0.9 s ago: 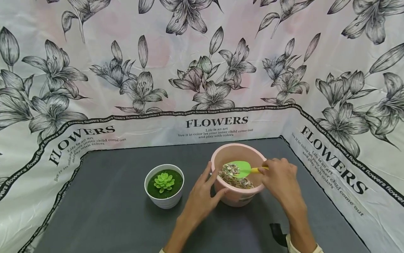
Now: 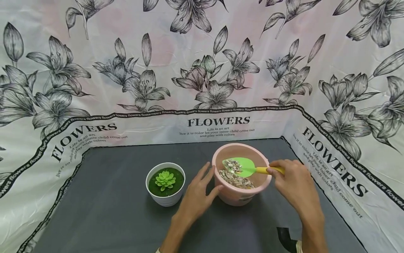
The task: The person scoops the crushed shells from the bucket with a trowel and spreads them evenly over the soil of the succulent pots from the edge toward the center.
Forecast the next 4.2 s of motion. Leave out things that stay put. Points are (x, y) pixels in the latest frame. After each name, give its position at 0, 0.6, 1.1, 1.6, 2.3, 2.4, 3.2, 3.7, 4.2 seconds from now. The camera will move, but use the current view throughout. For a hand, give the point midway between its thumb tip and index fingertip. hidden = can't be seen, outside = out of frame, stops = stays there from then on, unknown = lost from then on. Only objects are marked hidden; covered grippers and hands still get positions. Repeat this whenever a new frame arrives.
green trowel with yellow handle: (253, 169) (232, 168) (212, 170) (188, 173) (171, 178) (170, 178) (164, 178) (165, 176) (172, 173)
left hand: (222, 174) (189, 173) (167, 177) (159, 181) (162, 184) (163, 185) (161, 190) stops
right hand: (270, 166) (249, 165) (228, 166) (203, 167) (181, 173) (180, 174) (176, 174) (177, 173) (183, 168)

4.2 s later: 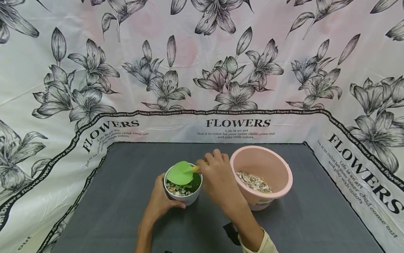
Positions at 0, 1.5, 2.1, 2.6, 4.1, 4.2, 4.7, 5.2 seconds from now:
green trowel with yellow handle: (191, 171) (257, 165) (270, 171) (266, 175) (261, 175) (263, 174) (273, 172) (276, 171)
left hand: (180, 188) (214, 174) (238, 173) (249, 175) (249, 176) (249, 176) (247, 175) (233, 172)
right hand: (202, 167) (274, 165) (282, 167) (273, 175) (269, 176) (272, 175) (287, 174) (293, 174)

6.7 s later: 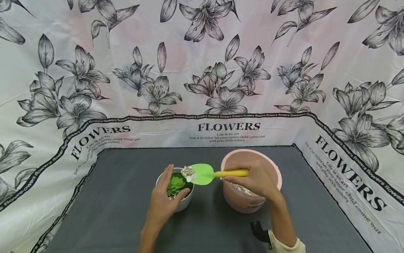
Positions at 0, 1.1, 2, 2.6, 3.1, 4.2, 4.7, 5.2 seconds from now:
green trowel with yellow handle: (214, 174) (184, 182) (178, 182) (178, 178) (185, 176) (203, 171) (209, 170) (241, 167)
left hand: (184, 176) (170, 185) (170, 188) (171, 190) (172, 192) (172, 193) (173, 193) (183, 182)
right hand: (227, 175) (193, 180) (184, 182) (187, 180) (193, 179) (213, 177) (220, 175) (251, 173)

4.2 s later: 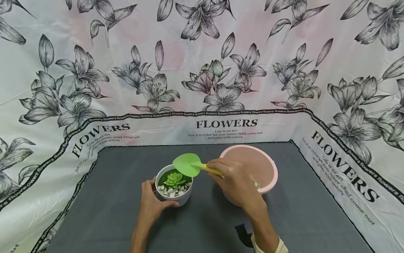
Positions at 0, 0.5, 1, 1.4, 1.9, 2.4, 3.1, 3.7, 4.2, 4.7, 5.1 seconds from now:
green trowel with yellow handle: (200, 166) (206, 164) (237, 161) (259, 166) (260, 168) (257, 174) (248, 175) (247, 174) (253, 172) (258, 173) (257, 171)
left hand: (171, 189) (171, 188) (181, 177) (210, 171) (233, 173) stops
right hand: (209, 171) (217, 169) (247, 167) (269, 170) (271, 173) (266, 175) (255, 173) (255, 173) (264, 171) (270, 173) (270, 171)

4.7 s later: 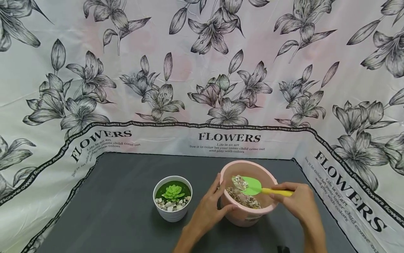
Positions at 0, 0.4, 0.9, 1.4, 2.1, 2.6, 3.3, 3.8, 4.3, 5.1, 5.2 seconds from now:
green trowel with yellow handle: (261, 190) (260, 188) (257, 183) (247, 179) (222, 178) (207, 180) (188, 186) (178, 186) (174, 186) stops
left hand: (234, 191) (234, 190) (231, 190) (208, 180) (180, 178) (170, 182) (165, 191) (169, 197) stops
right hand: (274, 190) (274, 189) (270, 183) (263, 179) (237, 176) (221, 179) (200, 183) (187, 183) (181, 184) (183, 186) (184, 186)

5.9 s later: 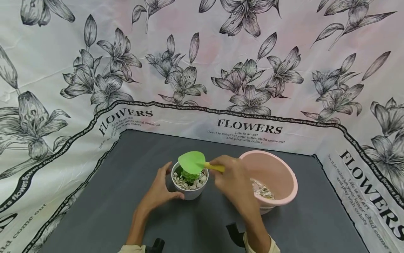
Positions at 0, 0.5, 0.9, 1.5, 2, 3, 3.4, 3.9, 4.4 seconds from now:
green trowel with yellow handle: (205, 164) (236, 163) (265, 166) (282, 177) (275, 181) (263, 182) (271, 181) (285, 180) (280, 177)
left hand: (183, 178) (198, 170) (223, 170) (245, 173) (253, 179) (252, 180) (251, 176) (250, 175) (243, 172)
right hand: (213, 166) (249, 167) (279, 171) (291, 178) (284, 185) (272, 180) (285, 181) (303, 183) (299, 180)

